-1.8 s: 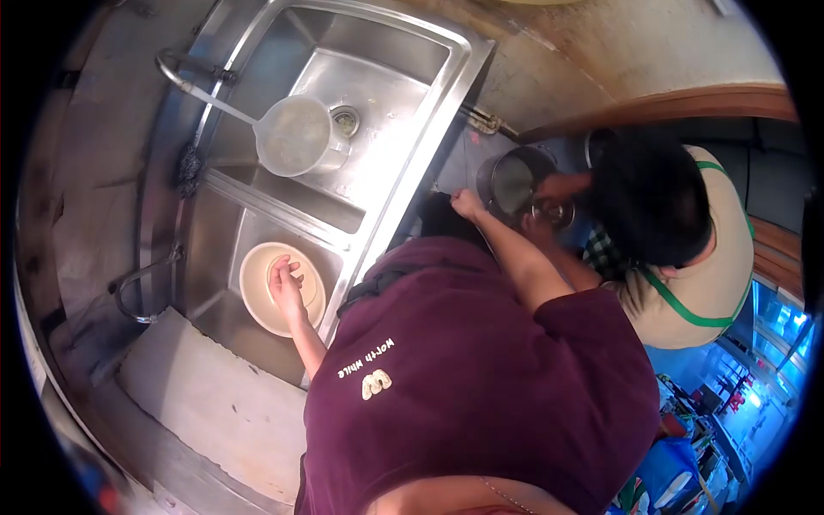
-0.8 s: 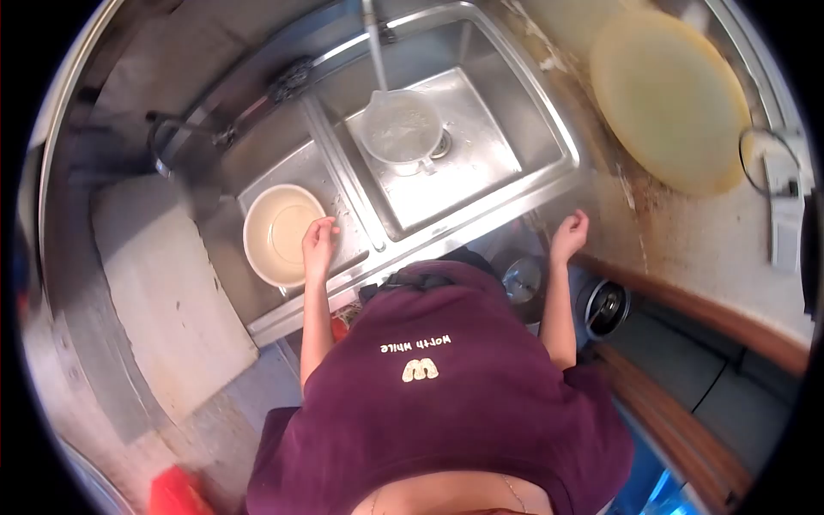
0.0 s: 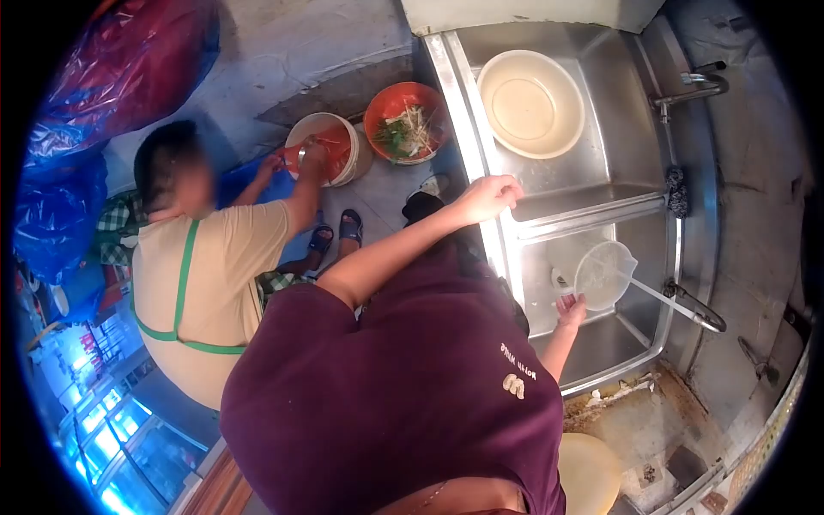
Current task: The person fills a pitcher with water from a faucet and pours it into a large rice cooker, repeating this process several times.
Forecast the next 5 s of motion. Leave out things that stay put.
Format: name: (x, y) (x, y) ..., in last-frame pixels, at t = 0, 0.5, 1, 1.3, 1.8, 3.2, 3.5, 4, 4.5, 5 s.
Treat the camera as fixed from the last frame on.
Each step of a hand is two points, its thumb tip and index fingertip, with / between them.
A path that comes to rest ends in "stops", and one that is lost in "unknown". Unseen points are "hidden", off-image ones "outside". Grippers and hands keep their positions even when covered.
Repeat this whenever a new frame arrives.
left hand: (515, 193)/(518, 195) (524, 169)/(527, 173) (528, 176)/(530, 180) (532, 179)/(535, 182) (551, 192)/(553, 195) (572, 214)/(571, 217) stops

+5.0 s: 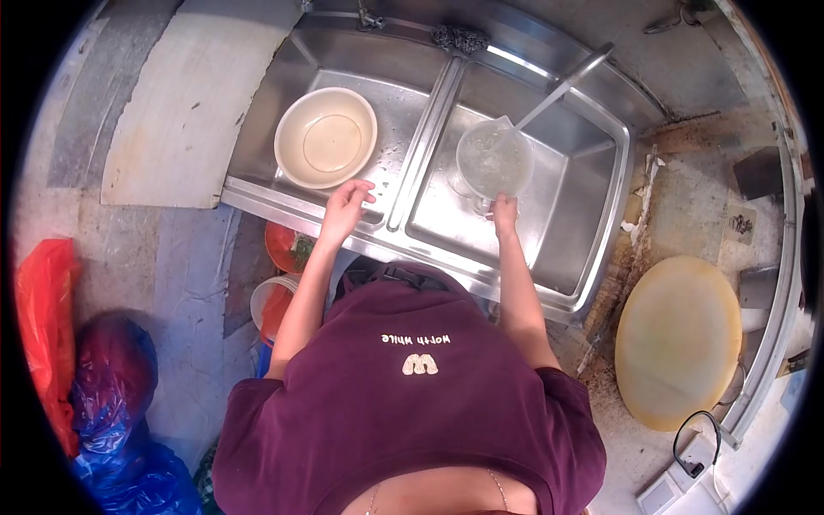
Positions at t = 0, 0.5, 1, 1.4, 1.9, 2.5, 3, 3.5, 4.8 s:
translucent plastic pitcher: (493, 160) (493, 159) (493, 160) (494, 161) (494, 161) (494, 161) (496, 163) (517, 181) outside
metal faucet handle: (554, 89) (554, 89) (554, 89) (554, 89) (563, 89) (564, 95) (570, 99) (570, 99) hidden
left hand: (365, 189)/(373, 189) (367, 189)/(375, 188) (371, 188)/(378, 190) (379, 184)/(385, 185) (373, 182)/(377, 185) (460, 130)/(458, 137) (510, 138)/(509, 131) (519, 136)/(522, 133) outside
right hand: (502, 191)/(500, 193) (501, 192)/(500, 194) (500, 192)/(499, 194) (546, 152)/(556, 158) (555, 90)/(563, 98) (569, 98)/(552, 102) (492, 190)/(482, 200) (516, 233)/(502, 243) outside

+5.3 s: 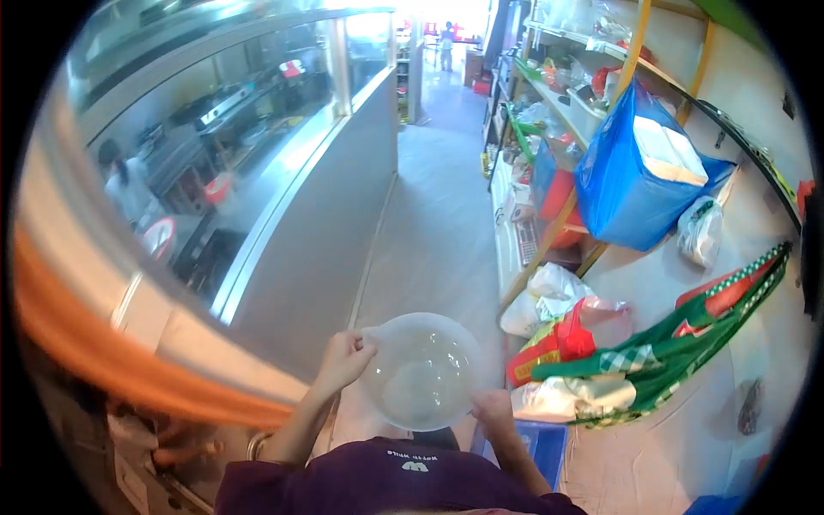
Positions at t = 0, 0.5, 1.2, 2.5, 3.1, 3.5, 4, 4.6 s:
translucent plastic pitcher: (420, 371) (457, 171) (461, 91) (460, 51) (459, 44) (452, 41) (442, 36) (422, 32)
left hand: (374, 344)/(380, 339) (431, 154)/(432, 157) (445, 85)/(446, 87) (452, 47)/(452, 49) (453, 42)/(453, 43) (445, 38)/(446, 38) (436, 35)/(436, 36) (417, 31)/(417, 32)
right hand: (472, 395)/(470, 408) (491, 179)/(494, 186) (478, 92)/(480, 94) (469, 52)/(469, 53) (468, 44)/(467, 45) (460, 41)/(460, 42) (449, 35)/(450, 36) (427, 31)/(429, 32)

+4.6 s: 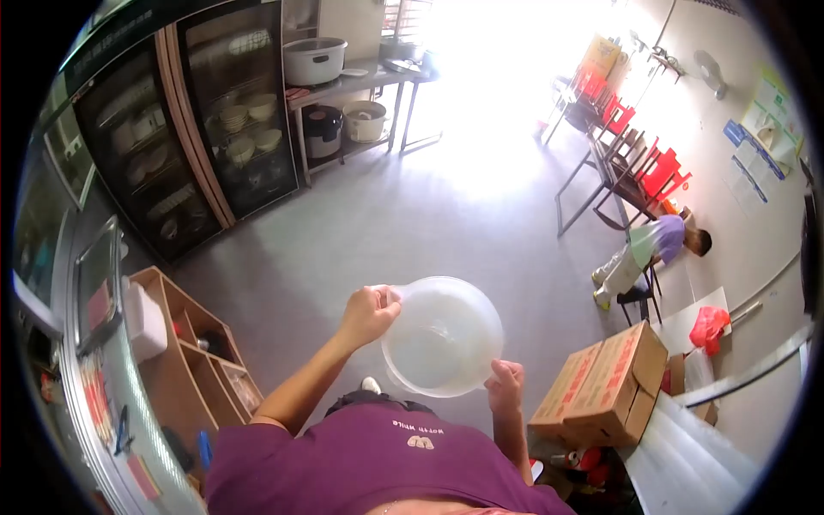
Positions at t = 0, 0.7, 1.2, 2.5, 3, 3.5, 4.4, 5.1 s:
translucent plastic pitcher: (442, 336) (424, 118) (395, 69) (343, 24) (344, 23) (347, 25) (325, 19) (338, 107)
left hand: (397, 303)/(396, 304) (396, 111)/(396, 114) (376, 64)/(376, 67) (326, 32)/(328, 33) (327, 40)/(328, 42) (325, 92)/(324, 97) (422, 151)/(423, 154) (409, 184)/(407, 187)
right hand: (496, 359)/(501, 378) (460, 122)/(467, 129) (421, 72)/(425, 76) (347, 10)/(351, 11) (336, 13)/(341, 13) (330, 15)/(333, 14) (302, 22)/(301, 21) (323, 99)/(324, 98)

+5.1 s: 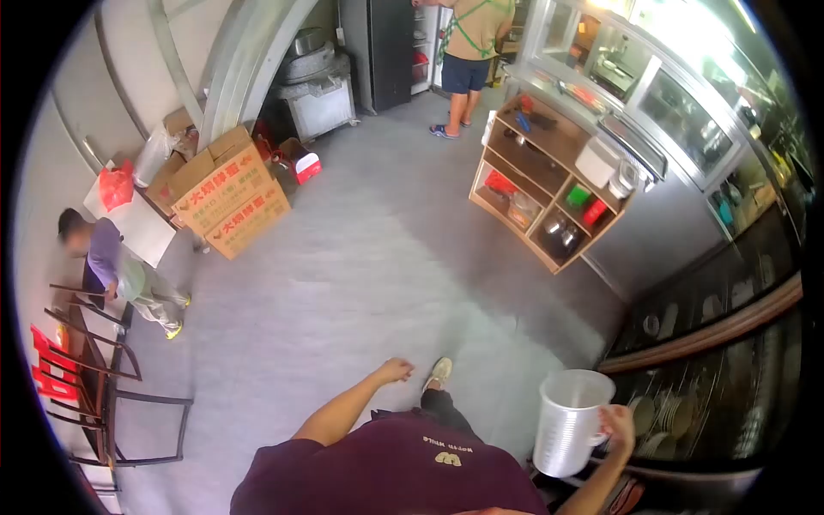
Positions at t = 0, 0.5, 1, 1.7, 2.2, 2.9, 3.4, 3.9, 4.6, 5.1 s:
translucent plastic pitcher: (572, 422) (501, 282) (490, 219) (462, 129) (475, 89) (488, 89) (486, 89) (496, 70) (517, 75) (523, 73)
left hand: (410, 369)/(412, 370) (360, 336)/(361, 338) (352, 215)/(350, 219) (390, 152)/(390, 158) (396, 96)/(395, 100) (428, 83)/(427, 86) (431, 70)/(430, 72) (458, 68)/(457, 71) (460, 77)/(457, 78) (468, 70)/(468, 72)
right hand: (605, 409)/(603, 416) (511, 284)/(512, 288) (496, 224)/(498, 224) (470, 132)/(471, 136) (473, 93)/(473, 96) (489, 89)/(488, 93) (486, 89)/(485, 92) (496, 72)/(494, 75) (517, 77)/(517, 79) (523, 75)/(523, 78)

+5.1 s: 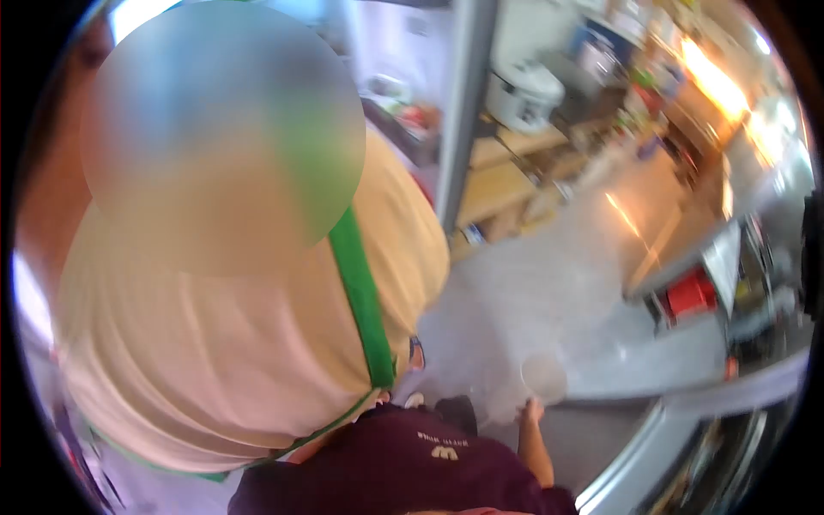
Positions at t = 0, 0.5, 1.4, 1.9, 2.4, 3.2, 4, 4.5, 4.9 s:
translucent plastic pitcher: (536, 384) (557, 348) (625, 290) (650, 249) (680, 200) (688, 175) (694, 159) stops
left hand: (374, 393)/(371, 400) (428, 383)/(425, 391) (567, 202)/(564, 207) (603, 194)/(602, 197) (643, 157)/(641, 159) (642, 150)/(641, 150) (658, 144)/(655, 145) (661, 134)/(661, 135) (682, 123)/(681, 124)
right hand: (529, 399)/(528, 400) (564, 358)/(561, 361) (624, 297)/(621, 301) (650, 262)/(649, 263) (681, 206)/(679, 209) (691, 179)/(691, 180) (697, 162)/(696, 163) (698, 152)/(697, 153) (700, 155)/(699, 156)

